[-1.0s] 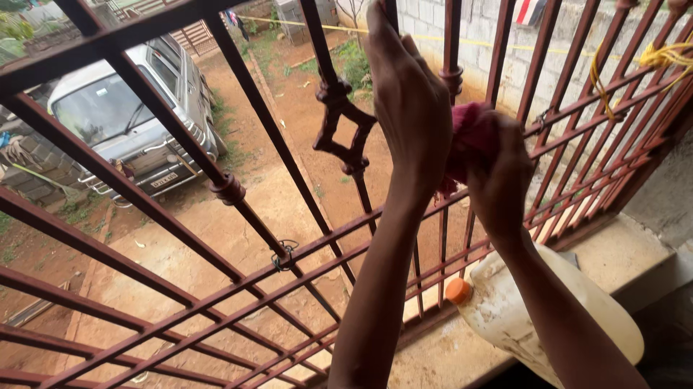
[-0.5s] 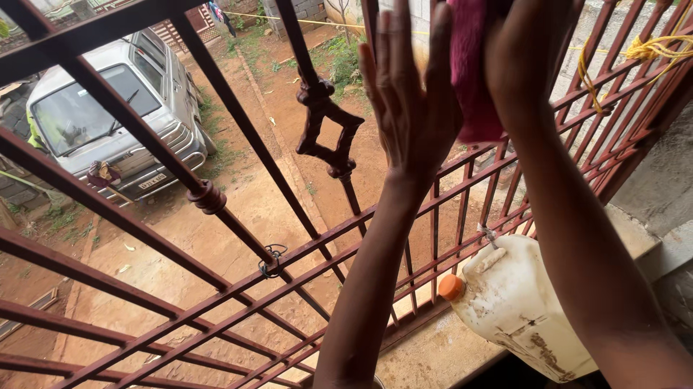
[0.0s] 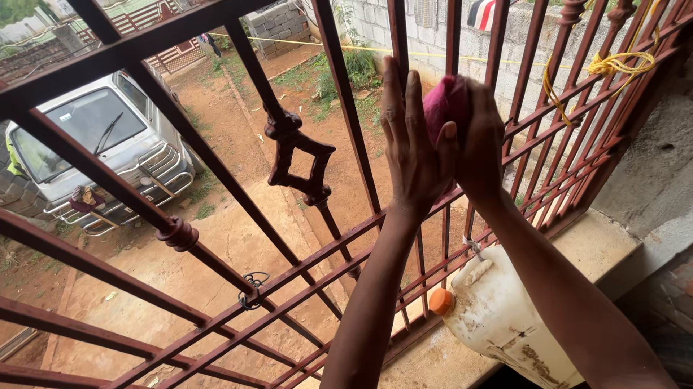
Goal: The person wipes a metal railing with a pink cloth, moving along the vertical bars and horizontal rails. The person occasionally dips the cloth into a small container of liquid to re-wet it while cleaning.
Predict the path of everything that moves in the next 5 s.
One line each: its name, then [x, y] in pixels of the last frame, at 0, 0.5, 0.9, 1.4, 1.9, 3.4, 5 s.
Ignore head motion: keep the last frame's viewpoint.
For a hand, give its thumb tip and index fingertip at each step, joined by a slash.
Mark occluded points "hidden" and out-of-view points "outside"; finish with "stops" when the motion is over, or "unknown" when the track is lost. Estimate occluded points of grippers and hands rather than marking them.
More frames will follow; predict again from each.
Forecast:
pink cloth: [443, 113] [440, 113] [504, 91] [479, 117] [475, 62] [528, 69] [553, 46]
left hand: [448, 121]/[409, 81] [444, 131]/[403, 86] [424, 108]/[402, 80] [412, 117]/[404, 78] [405, 132]/[408, 79] [409, 131]/[412, 82] [404, 121]/[412, 74]
right hand: [450, 102]/[458, 76] [437, 123]/[453, 85] [506, 33]/[518, 16] [520, 84]/[488, 86] [530, 27]/[533, 11] [564, 26]/[567, 2] [562, 48]/[588, 19]

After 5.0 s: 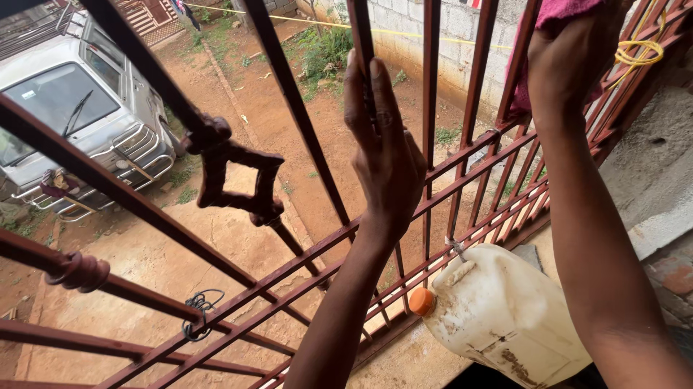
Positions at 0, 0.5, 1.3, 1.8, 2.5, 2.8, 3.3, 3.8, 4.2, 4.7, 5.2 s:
pink cloth: [550, 27] [516, 114] [216, 338] outside outside outside outside outside outside outside outside
left hand: [375, 116]/[378, 65] [406, 127]/[425, 84] outside outside outside outside outside outside outside/[0, 345] outside/[30, 355] outside
right hand: [560, 30]/outside [454, 127]/[485, 84] [271, 315]/[256, 257] outside/[172, 336] outside outside outside outside [10, 345]/outside outside outside

